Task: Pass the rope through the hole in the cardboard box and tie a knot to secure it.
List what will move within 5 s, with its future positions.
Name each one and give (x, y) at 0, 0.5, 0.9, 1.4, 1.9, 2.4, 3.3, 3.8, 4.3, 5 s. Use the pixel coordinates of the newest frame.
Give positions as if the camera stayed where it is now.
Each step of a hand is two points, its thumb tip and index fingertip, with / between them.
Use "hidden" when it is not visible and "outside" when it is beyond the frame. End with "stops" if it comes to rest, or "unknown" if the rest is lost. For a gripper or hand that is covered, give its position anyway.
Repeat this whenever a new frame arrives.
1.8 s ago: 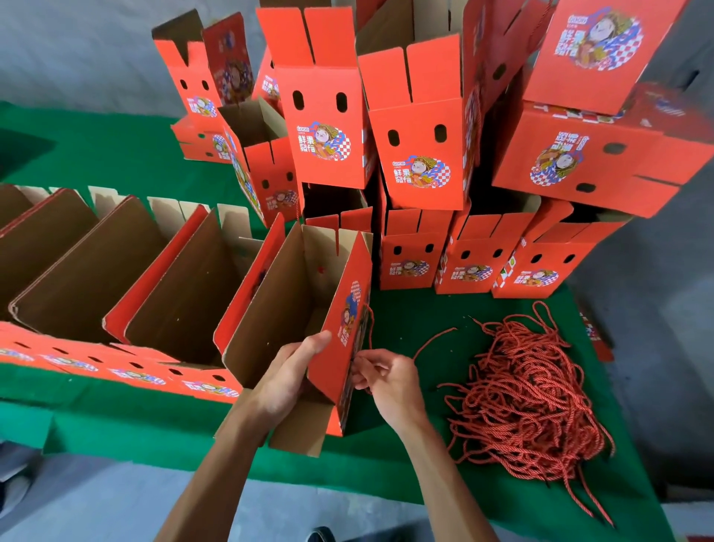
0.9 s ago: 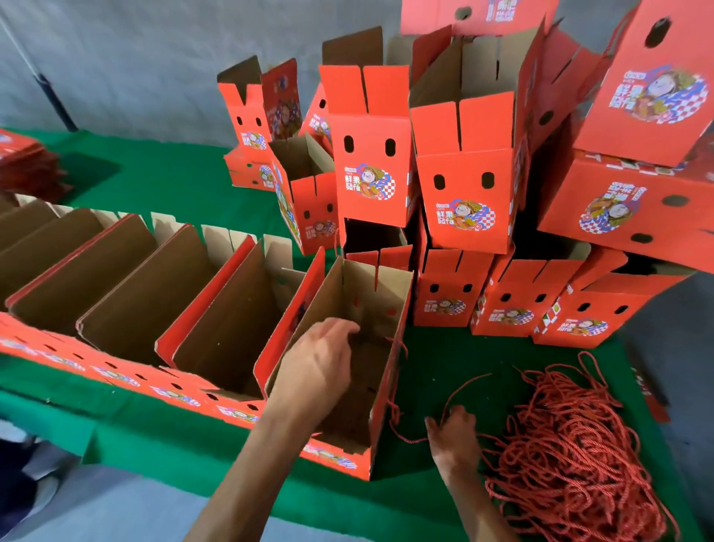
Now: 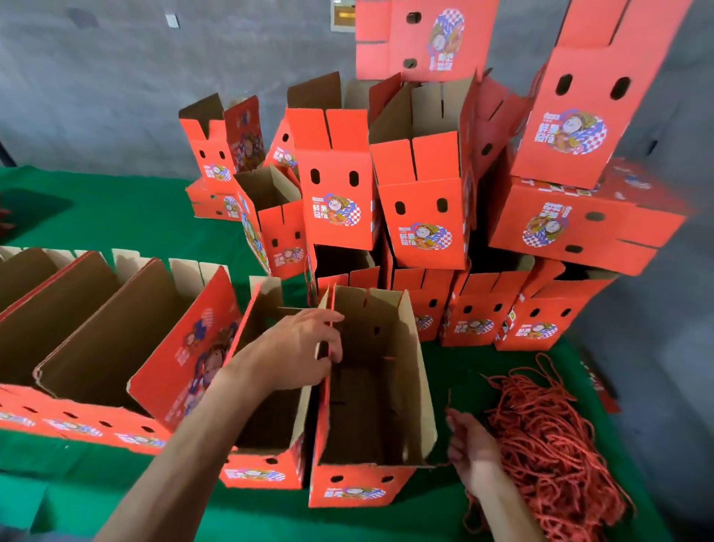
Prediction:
red cardboard fruit box: (368, 397) (398, 390) (395, 386) (353, 441) (348, 443) (345, 446) (340, 445) (341, 444) (340, 433) (352, 433)
short red rope: (450, 405) (451, 419) (452, 431) (454, 446) (440, 439) (434, 440) (409, 400) (406, 406) (414, 405) (420, 435)
left hand: (328, 359)/(341, 360) (383, 372)/(379, 358) (447, 367)/(441, 364) (427, 385)/(425, 383) (404, 393)/(399, 378) (381, 385)/(379, 394) (375, 386)/(372, 395) (391, 348)/(399, 387) (401, 400)/(397, 412) (403, 359)/(409, 401)
right hand: (455, 420)/(446, 415) (487, 415)/(487, 410) (476, 405)/(472, 395) (466, 453)/(469, 452) (432, 455)/(437, 449) (417, 449)/(431, 461) (405, 401)/(401, 395) (404, 396)/(395, 409) (417, 406)/(412, 395) (428, 473)/(432, 488)

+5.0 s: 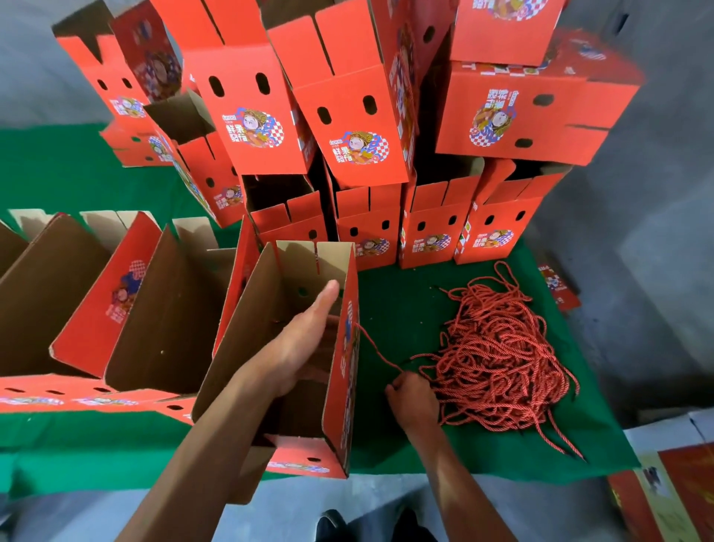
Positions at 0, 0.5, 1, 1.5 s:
red cardboard fruit box: (292, 363) (288, 361) (287, 362) (305, 341)
short red rope: (379, 354) (357, 371) (353, 378) (362, 344)
left hand: (337, 283)/(352, 324) (322, 348)/(329, 356) (318, 338)/(326, 349) (357, 293)/(381, 333)
right hand: (390, 386)/(395, 398) (355, 376)/(358, 378) (345, 393)/(349, 395) (365, 357)/(359, 357)

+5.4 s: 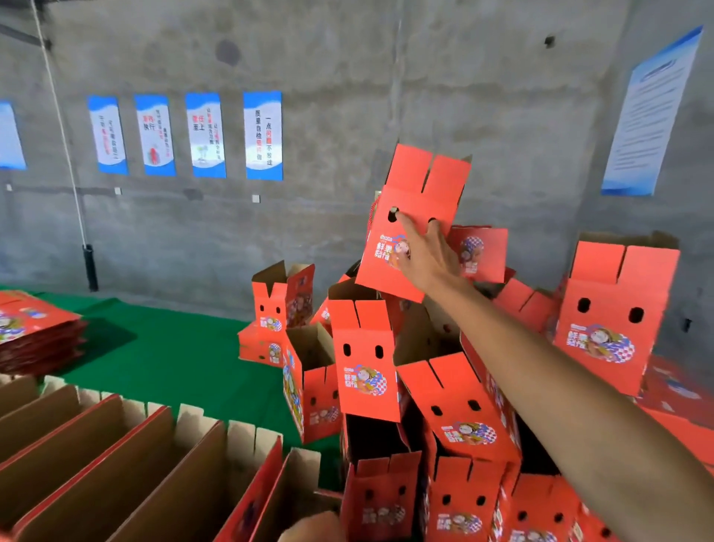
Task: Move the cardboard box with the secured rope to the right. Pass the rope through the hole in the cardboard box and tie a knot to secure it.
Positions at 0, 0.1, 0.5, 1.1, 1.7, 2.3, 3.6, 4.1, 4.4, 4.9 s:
red cardboard fruit box: (411, 224) (419, 234) (445, 271) (397, 359) stops
right hand: (402, 253)/(400, 213) (406, 263)/(409, 222) (440, 299)/(439, 267) (476, 378)/(471, 361) outside outside outside outside outside outside

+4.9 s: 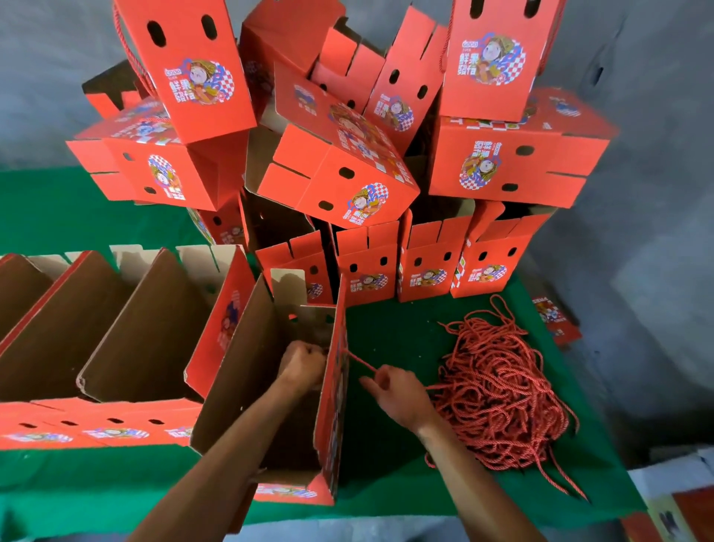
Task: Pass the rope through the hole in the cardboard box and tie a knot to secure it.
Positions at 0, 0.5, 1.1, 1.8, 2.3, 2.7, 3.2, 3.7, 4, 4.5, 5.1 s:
red cardboard fruit box: (284, 391) (284, 395) (279, 390) (271, 394) (272, 390) (282, 388) (275, 384) (281, 386) (269, 389) (350, 377) (336, 379)
short red rope: (363, 362) (374, 330) (364, 368) (329, 401) (332, 413) (343, 391) (340, 396) (286, 364) (280, 394) (280, 394) hidden
left hand: (324, 353)/(325, 358) (365, 336)/(363, 344) (334, 364)/(325, 368) (301, 367)/(308, 378) (294, 367)/(294, 370) (316, 379)/(324, 413) (321, 411)/(325, 409) (301, 409)/(312, 417) (218, 358)/(265, 345) (268, 339)/(275, 339) (363, 309)/(376, 291)
right hand: (360, 376)/(379, 393) (385, 314)/(389, 324) (373, 395)/(372, 409) (336, 405)/(346, 410) (326, 412)/(325, 412) (330, 407)/(331, 413) (370, 402)/(368, 397) (417, 404)/(421, 420) (396, 379)/(399, 383) (413, 356)/(399, 350) (434, 351)/(429, 340)

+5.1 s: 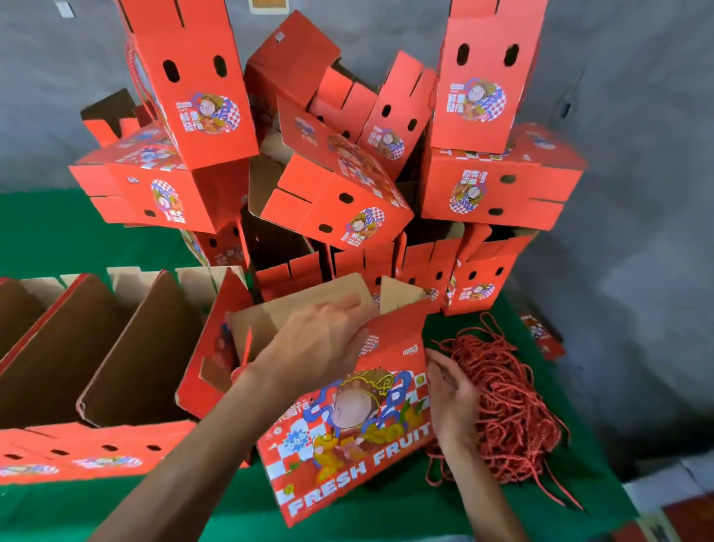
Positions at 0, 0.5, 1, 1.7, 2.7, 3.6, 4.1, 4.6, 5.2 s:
red cardboard fruit box: (340, 397) (312, 410) (258, 417) (273, 413) (268, 433) (269, 428) (269, 423) stops
short red rope: hidden hidden (396, 428) (374, 419) (357, 452) (355, 452) (340, 387) (357, 445) (353, 417)
left hand: (369, 326)/(380, 309) (373, 342)/(372, 328) (330, 354)/(322, 330) (314, 365)/(310, 352) (297, 360)/(303, 380) (299, 362)/(299, 381) (291, 347)/(328, 382) (310, 388)/(320, 391) (330, 377)/(327, 383)
right hand: (433, 367)/(427, 357) (390, 369)/(391, 357) (421, 429)/(423, 420) (366, 418)/(369, 422) (335, 398)/(341, 410) (337, 394)/(333, 398) (337, 385)/(330, 394) (348, 384)/(342, 383) (375, 437)/(378, 428)

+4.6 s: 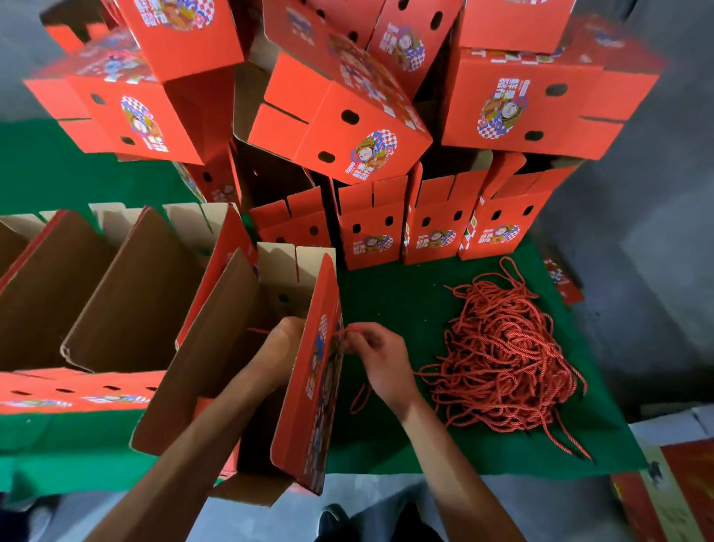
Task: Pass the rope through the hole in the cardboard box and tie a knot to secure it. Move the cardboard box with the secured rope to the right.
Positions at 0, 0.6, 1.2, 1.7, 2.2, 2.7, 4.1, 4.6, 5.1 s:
red cardboard fruit box: (262, 369) (259, 374) (265, 375) (290, 356) (341, 325) (380, 308) (375, 306) (374, 298) (529, 87)
short red rope: (360, 393) (358, 362) (358, 368) (359, 334) (408, 324) (436, 299) hidden hidden hidden
left hand: (311, 335)/(321, 339) (327, 329)/(327, 333) (313, 368)/(316, 363) (326, 340)/(331, 337) (376, 315)/(382, 316) (422, 290)/(424, 300) (389, 280)/(398, 273) (401, 286)/(379, 307) (547, 58)/(484, 102)
right hand: (352, 332)/(345, 331) (380, 382)/(384, 373) (352, 401)/(355, 403) (351, 377)/(360, 363) (392, 355)/(403, 339) (434, 333)/(432, 338) (389, 413)/(388, 397) (347, 407)/(351, 370) (377, 282)/(399, 238)

